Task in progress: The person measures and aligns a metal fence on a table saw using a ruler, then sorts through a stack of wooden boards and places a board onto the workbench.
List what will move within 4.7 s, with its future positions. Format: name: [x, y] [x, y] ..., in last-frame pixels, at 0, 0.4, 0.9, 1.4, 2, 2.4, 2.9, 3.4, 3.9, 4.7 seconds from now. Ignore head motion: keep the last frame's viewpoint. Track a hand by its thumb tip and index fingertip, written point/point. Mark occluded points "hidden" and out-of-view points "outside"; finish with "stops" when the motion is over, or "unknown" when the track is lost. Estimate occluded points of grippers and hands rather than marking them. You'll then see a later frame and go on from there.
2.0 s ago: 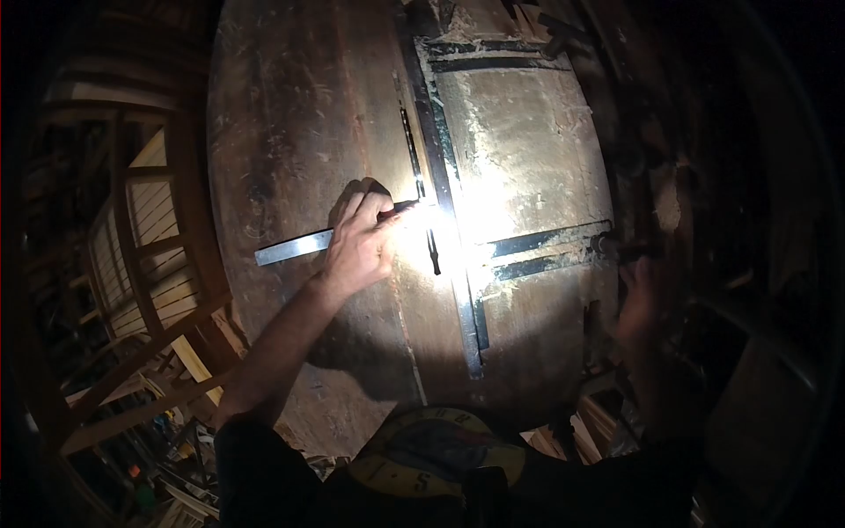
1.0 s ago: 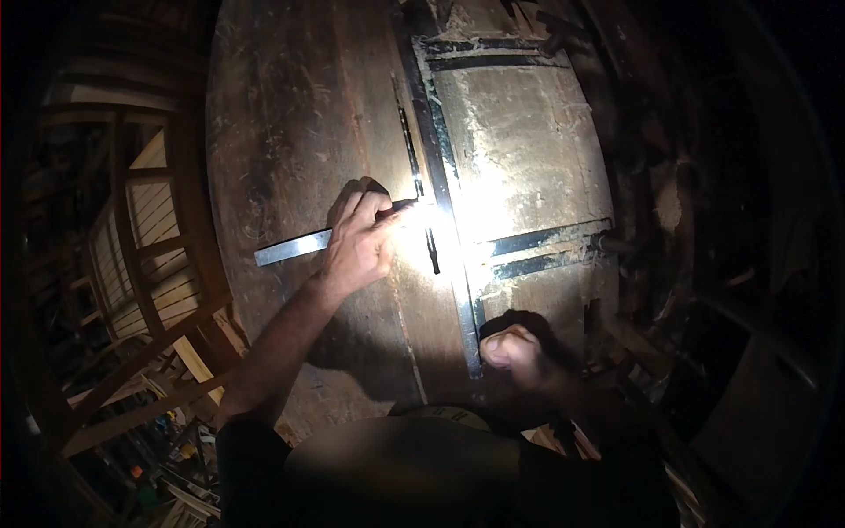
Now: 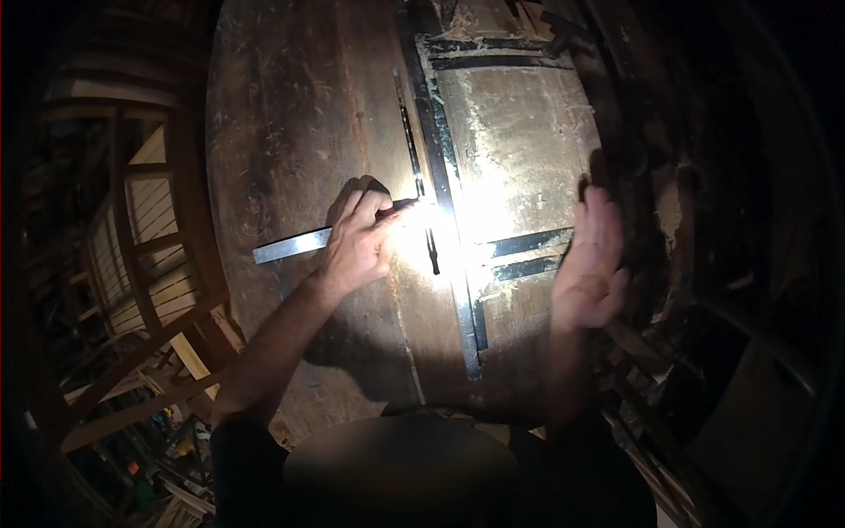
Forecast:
right hand: [616, 278]/[599, 203] [504, 300]/[489, 234] [508, 309]/[509, 259] [623, 274]/[626, 238] [631, 284]/[640, 239] [638, 287]/[651, 240] [394, 409]/[415, 405] [397, 365]/[405, 359] [627, 288]/[632, 248] [393, 364]/[403, 359]

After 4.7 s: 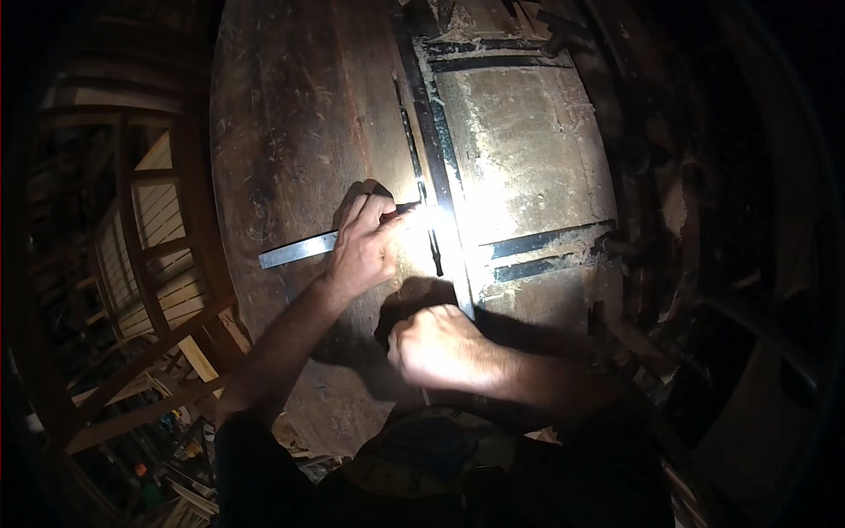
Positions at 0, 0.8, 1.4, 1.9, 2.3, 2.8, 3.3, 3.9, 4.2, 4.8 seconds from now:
left hand: [386, 237]/[415, 207] [387, 238]/[415, 211] [386, 238]/[415, 211] [386, 239]/[413, 213] [387, 235]/[413, 212] [387, 238]/[411, 213] [387, 241]/[406, 217] [388, 235]/[413, 213] [388, 237]/[413, 212] [404, 234]/[421, 209]
right hand: [396, 365]/[406, 360] [409, 373]/[415, 367] [410, 379]/[419, 369] [512, 331]/[521, 319] [632, 240]/[643, 215] [466, 355]/[470, 354] [417, 378]/[421, 374] [589, 283]/[595, 255] [630, 254]/[640, 221] [639, 262]/[653, 224]

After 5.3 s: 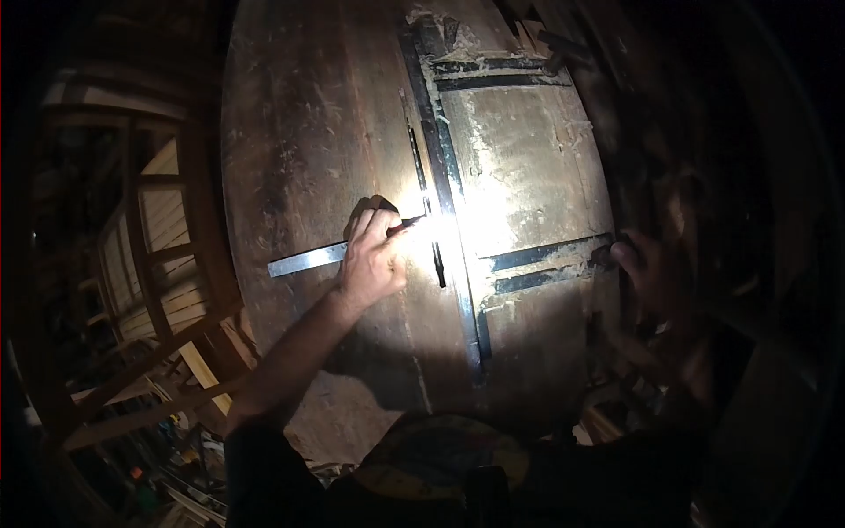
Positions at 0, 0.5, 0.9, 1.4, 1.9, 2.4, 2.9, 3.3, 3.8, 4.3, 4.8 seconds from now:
steel ruler: [355, 249] [355, 250] [353, 250] [351, 251] [346, 269] [417, 507] outside hidden hidden hidden hidden
metal T-shaped clamp handle: [631, 261] [631, 269] [624, 262] [638, 253] [638, 272] [638, 289] stops
small black flashlight: [485, 496] [485, 496] [485, 496] [485, 496] [485, 496] [485, 496] [485, 496] outside [544, 478] [549, 472] [564, 479]
left hand: [394, 249]/[415, 229] [394, 253]/[420, 227] [397, 248]/[418, 229] [404, 251]/[420, 227] [405, 254]/[417, 233] [434, 505]/[423, 493] unknown
right hand: [617, 253]/[626, 239] [645, 228]/[641, 237] [604, 288]/[612, 256] [619, 267]/[611, 241] [628, 255]/[633, 236] [501, 456]/[480, 433] outside unknown

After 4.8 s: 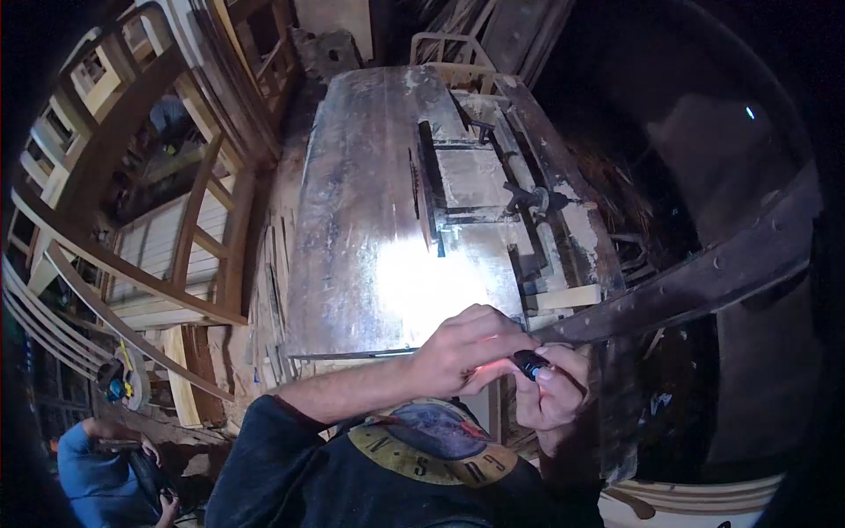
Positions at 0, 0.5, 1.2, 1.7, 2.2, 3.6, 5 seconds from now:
small black flashlight: [526, 360] [536, 350] [506, 377] [414, 379] [434, 435] [380, 428] hidden
left hand: [513, 367]/[531, 343] [487, 349]/[508, 321] [406, 365]/[420, 339] [404, 413]/[412, 398] [413, 415]/[418, 408] [416, 442]/[422, 438] [438, 446]/[437, 441]
right hand: [518, 377]/[542, 373] [498, 361]/[506, 356] [400, 366]/[415, 345] [412, 413]/[420, 408] [448, 454]/[450, 457] [410, 446]/[413, 448] [430, 444]/[430, 441]

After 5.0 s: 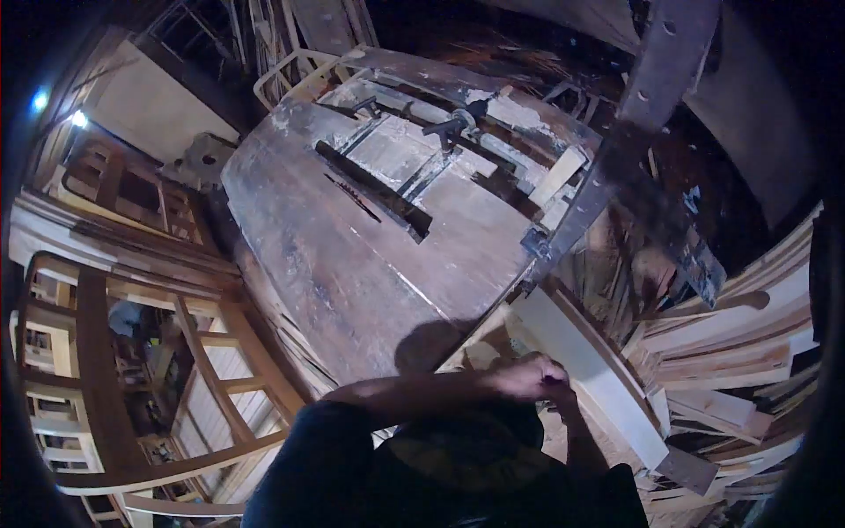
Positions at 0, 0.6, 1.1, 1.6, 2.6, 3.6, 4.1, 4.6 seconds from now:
left hand: [557, 398]/[552, 394] outside [539, 390]/[544, 388] [531, 352]/[533, 351] [542, 383]/[540, 379] [523, 396]/[515, 399] [565, 450]/[562, 444] [589, 434]/[585, 430]
right hand: [548, 392]/[545, 389] [552, 396]/[550, 398] [556, 426]/[558, 426] [592, 438]/[587, 445] [599, 452]/[594, 456] [582, 507]/[583, 503] [609, 517]/[608, 517] [613, 503]/[613, 501]

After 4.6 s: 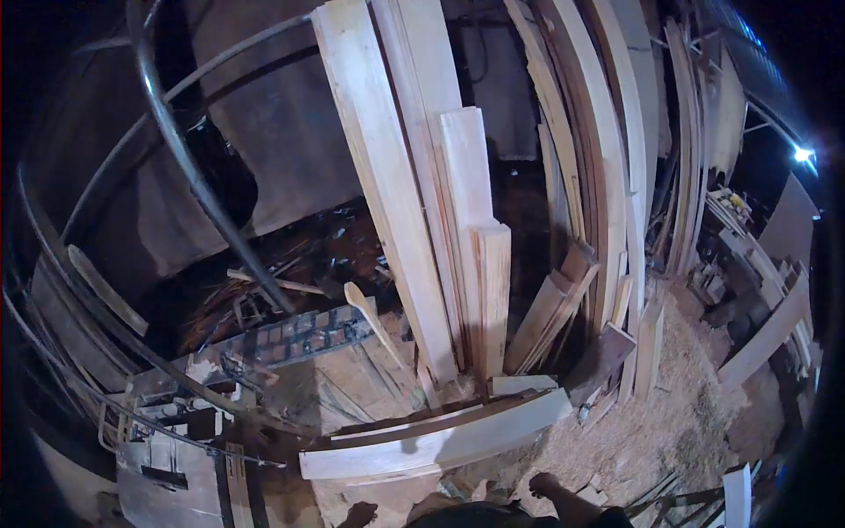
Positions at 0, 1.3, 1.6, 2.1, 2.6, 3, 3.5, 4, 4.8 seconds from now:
left hand: [378, 506]/[377, 505] [424, 494]/[424, 495] [429, 482]/[426, 485] [472, 451]/[467, 458] [470, 441]/[466, 446] [470, 424]/[464, 425] [517, 275]/[511, 270] [545, 423]/[538, 424] [527, 455]/[520, 456]
right hand: [530, 493]/[532, 490] [582, 447]/[583, 450] [613, 443]/[612, 441] [602, 451]/[604, 450] [611, 440]/[611, 439] [614, 446]/[614, 444] [625, 418]/[625, 417] [580, 397]/[582, 399] [546, 385]/[550, 383]

